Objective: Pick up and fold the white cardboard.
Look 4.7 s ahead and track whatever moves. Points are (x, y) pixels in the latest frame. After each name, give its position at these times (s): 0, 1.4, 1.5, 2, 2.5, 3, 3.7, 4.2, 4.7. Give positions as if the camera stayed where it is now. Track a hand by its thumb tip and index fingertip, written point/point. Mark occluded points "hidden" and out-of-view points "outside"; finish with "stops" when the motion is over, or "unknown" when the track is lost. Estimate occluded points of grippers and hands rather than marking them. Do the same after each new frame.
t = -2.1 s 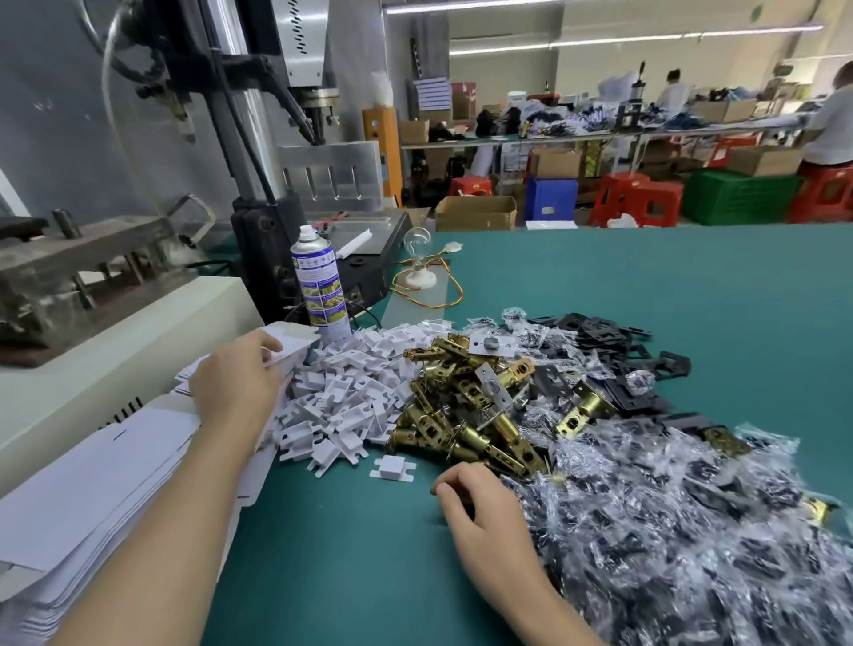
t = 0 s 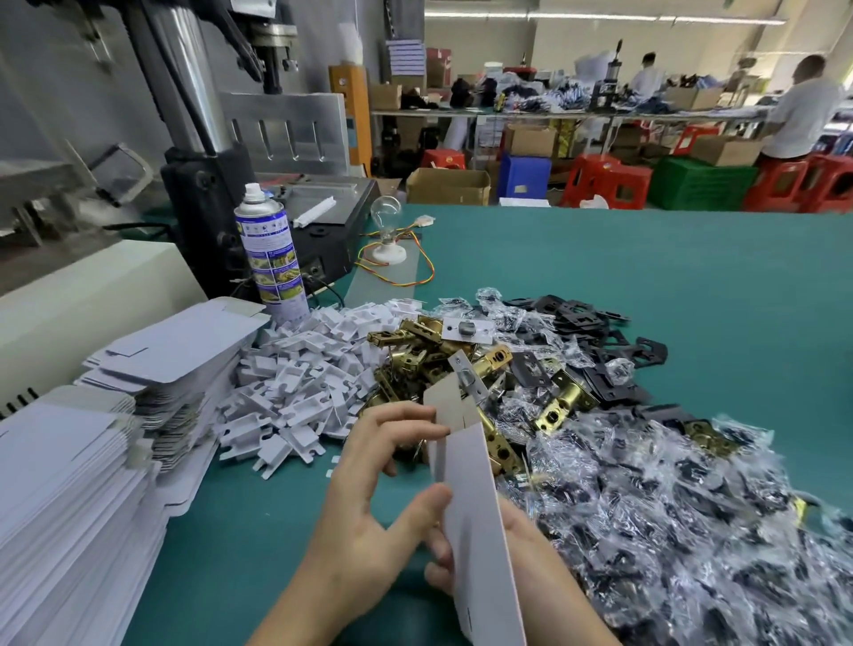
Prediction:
white cardboard box: (473, 513) (471, 520) (471, 507) (452, 486) (474, 469) (468, 471) (461, 436) (440, 522) (451, 550)
left hand: (465, 450)/(472, 413) (438, 451)/(454, 427) (439, 449)/(450, 417) (414, 443)/(439, 416) (445, 463)/(473, 454) (438, 459)/(447, 425) (424, 456)/(419, 395) (411, 456)/(418, 402) (421, 464)/(437, 457)
right hand: (428, 531)/(410, 479) (487, 469)/(450, 443) (484, 460)/(460, 433) (472, 470)/(460, 435) (493, 453)/(485, 431) (486, 468)/(491, 415) (467, 491)/(500, 412) (478, 485)/(492, 405) (491, 485)/(473, 466)

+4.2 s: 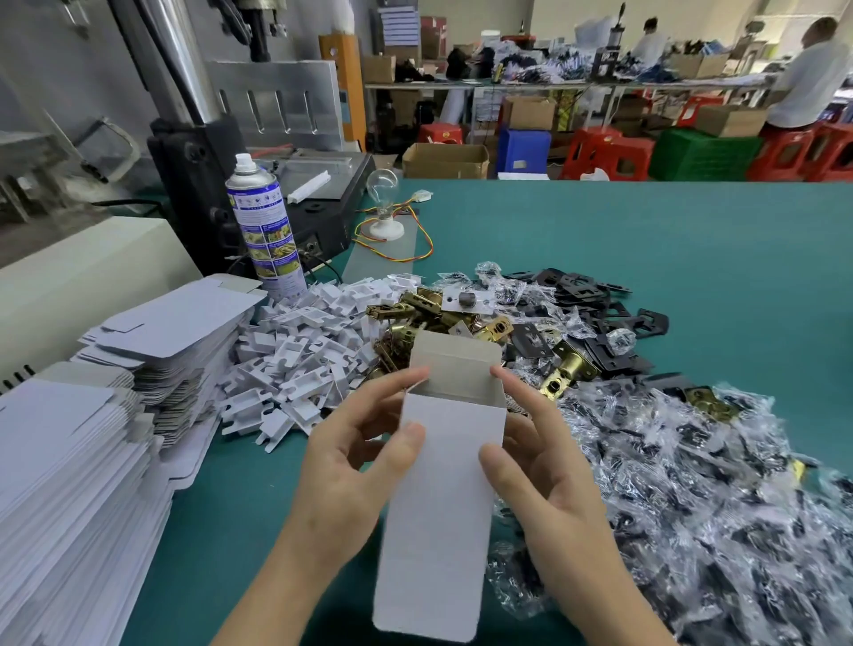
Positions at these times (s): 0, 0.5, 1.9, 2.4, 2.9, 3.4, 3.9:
white cardboard box: (444, 486) (456, 513) (457, 526) (488, 513) (470, 516) (470, 524) (502, 554)
left hand: (414, 422)/(420, 370) (424, 430)/(440, 424) (430, 426)/(437, 425) (444, 423)/(437, 368) (434, 421)/(420, 383) (433, 419)/(445, 415) (440, 416)/(461, 437)
right hand: (482, 448)/(495, 371) (495, 449)/(476, 432) (495, 440)/(491, 455) (495, 417)/(496, 432) (494, 419)/(485, 396) (498, 420)/(488, 411) (496, 428)/(480, 429)

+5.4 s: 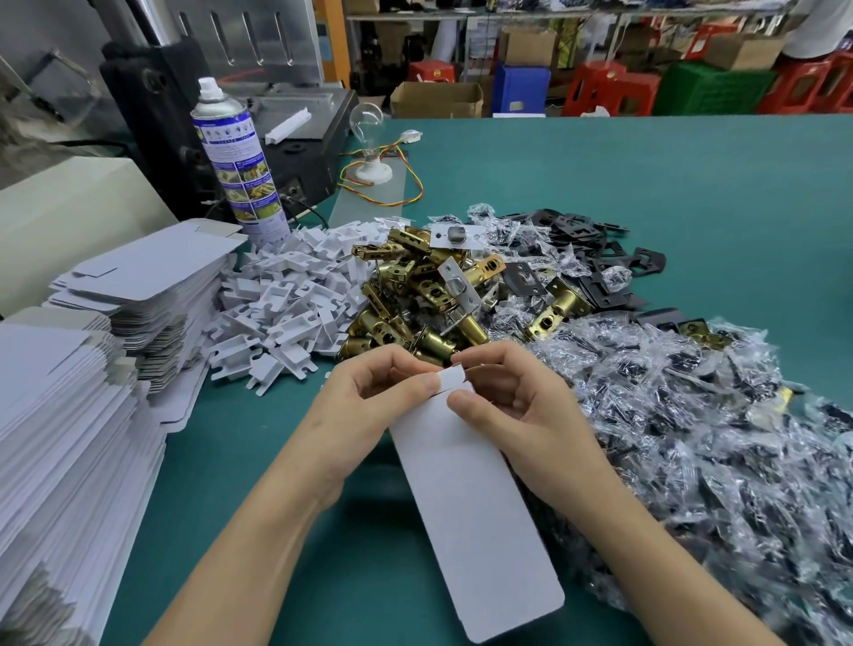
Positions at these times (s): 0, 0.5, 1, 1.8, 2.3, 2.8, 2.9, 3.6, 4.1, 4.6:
white cardboard box: (475, 503) (483, 495) (479, 490) (488, 471) (493, 464) (492, 476) (489, 479) (383, 431) (410, 386) (418, 427)
left hand: (436, 376)/(441, 385) (438, 380)/(442, 386) (435, 377)/(436, 380) (428, 367)/(449, 348) (429, 357)/(440, 334) (440, 362)/(457, 349) (437, 357)/(456, 352) (401, 364)/(408, 381) (418, 426)/(422, 361) (437, 459)/(433, 400)
right hand: (453, 391)/(453, 364) (458, 380)/(458, 366) (469, 385)/(466, 385) (485, 376)/(461, 346) (500, 361)/(486, 346) (492, 364)/(477, 361) (492, 365)/(477, 361) (435, 432)/(425, 371) (421, 444)/(424, 400) (487, 152)/(478, 210)

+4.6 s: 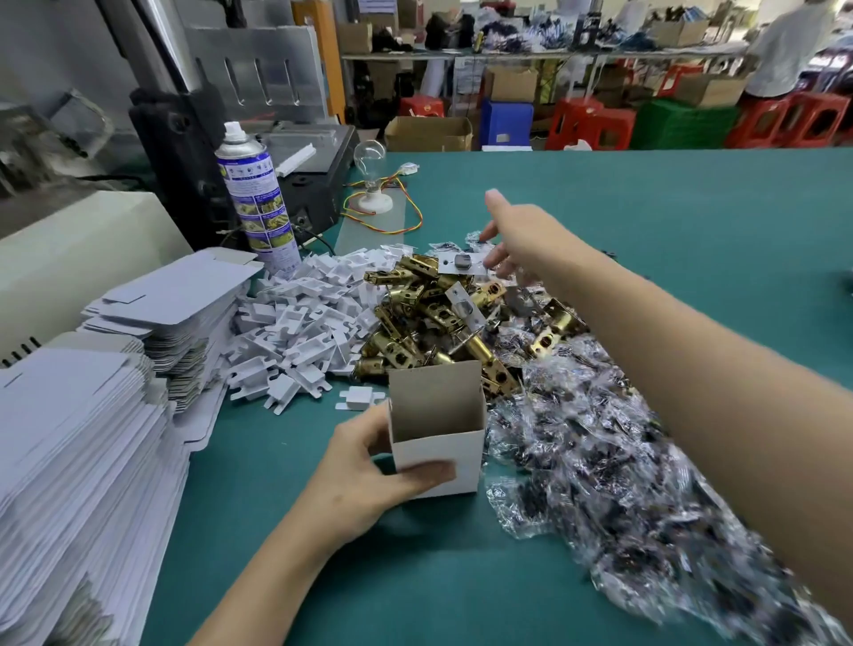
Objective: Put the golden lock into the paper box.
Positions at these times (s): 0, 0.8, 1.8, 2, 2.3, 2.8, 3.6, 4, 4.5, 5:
white cardboard box: (437, 437) (436, 447) (440, 463) (439, 466) (434, 459) (434, 462) (434, 469) (437, 469) (449, 482) (447, 486)
golden lock latch: (462, 264) (477, 264) (457, 392) (453, 412) (458, 413) (436, 440) hidden hidden hidden hidden
white plastic part: (360, 398) (360, 398) (360, 398) (360, 398) (360, 398) (360, 398) (360, 409) (337, 349) (420, 418) (428, 418)
left hand: (457, 466)/(450, 412) (450, 482)/(453, 450) (460, 491)/(460, 451) (462, 491)/(450, 460) (457, 488)/(444, 461) (456, 498)/(455, 460) (356, 413)/(369, 396) (339, 354)/(337, 291) (428, 423)/(432, 397) (422, 440)/(401, 380)
right hand: (490, 190)/(481, 240) (472, 248)/(489, 248) (452, 409)/(450, 367) (434, 439)/(428, 396) (432, 430)/(435, 406) (435, 436)/(438, 438) (453, 466)/(460, 460) (457, 467)/(461, 457) (454, 473)/(464, 455) (431, 418)/(409, 376)

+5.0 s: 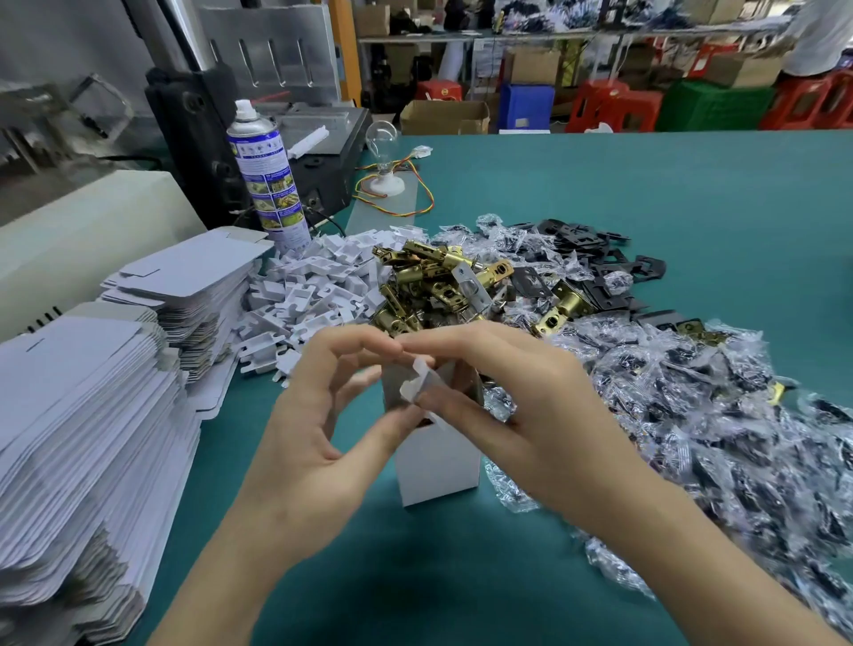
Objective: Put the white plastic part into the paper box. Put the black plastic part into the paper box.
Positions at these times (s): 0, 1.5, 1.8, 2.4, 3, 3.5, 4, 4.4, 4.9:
white cardboard box: (437, 449) (428, 438) (438, 432) (439, 432) (442, 433) (443, 431) (444, 433) (436, 438) (424, 439)
black plastic plate: hidden hidden hidden hidden (604, 266) (597, 234) (457, 330) (433, 396) (406, 410)
left hand: (416, 405)/(395, 345) (459, 461)/(475, 404) (458, 471)/(464, 417) (463, 465)/(469, 408) (463, 469)/(465, 420) (463, 466)/(459, 420) (460, 467)/(461, 424) stops
right hand: (425, 385)/(405, 343) (403, 402)/(397, 409) (549, 252)/(544, 255) (589, 296)/(614, 291) (605, 291)/(611, 255) (629, 230)/(593, 215) (482, 298)/(447, 298) (445, 359)/(422, 365) (434, 399)/(405, 396)

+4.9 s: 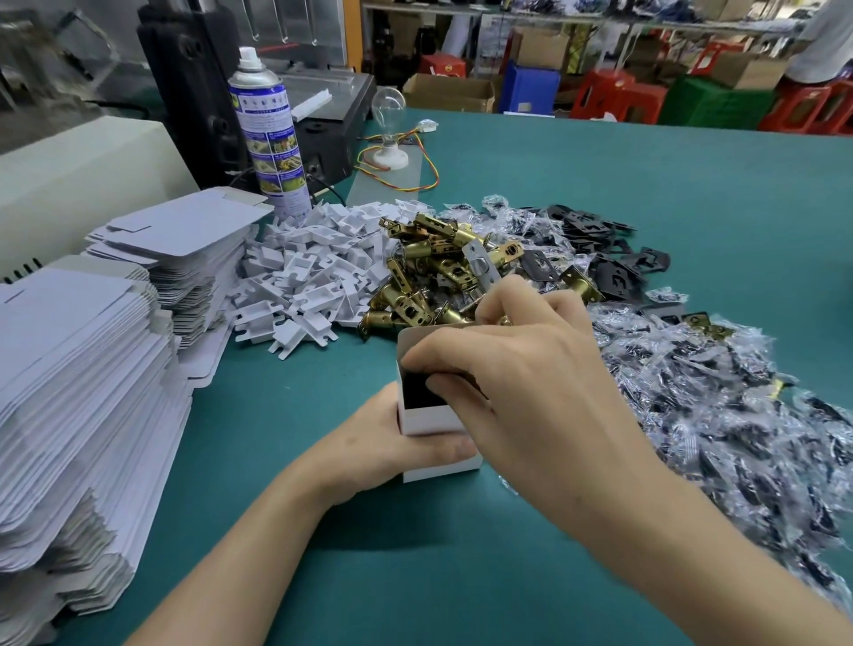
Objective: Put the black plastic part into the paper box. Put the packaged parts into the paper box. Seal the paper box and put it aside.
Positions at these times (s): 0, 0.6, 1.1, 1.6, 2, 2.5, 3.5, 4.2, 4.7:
white cardboard box: (433, 417) (447, 409) (446, 409) (445, 413) (437, 415) (436, 417) (447, 418) (455, 431) (451, 431)
small clear bag of parts: hidden hidden (552, 367) (451, 359) (424, 389) hidden hidden hidden hidden
left hand: (476, 445)/(474, 406) (466, 447)/(468, 400) (463, 446)/(462, 401) (467, 447)/(472, 401) (471, 439)/(468, 407) (475, 442)/(479, 392) (431, 379)/(435, 349) (429, 382)/(450, 364) (436, 399)/(450, 374)
right hand: (451, 376)/(420, 371) (558, 281)/(551, 267) (542, 335)/(552, 331) (451, 339)/(457, 329) (444, 382)/(450, 381) (425, 367)/(424, 370) (470, 388)/(454, 357) (479, 394)/(459, 368) (472, 385)/(454, 369)

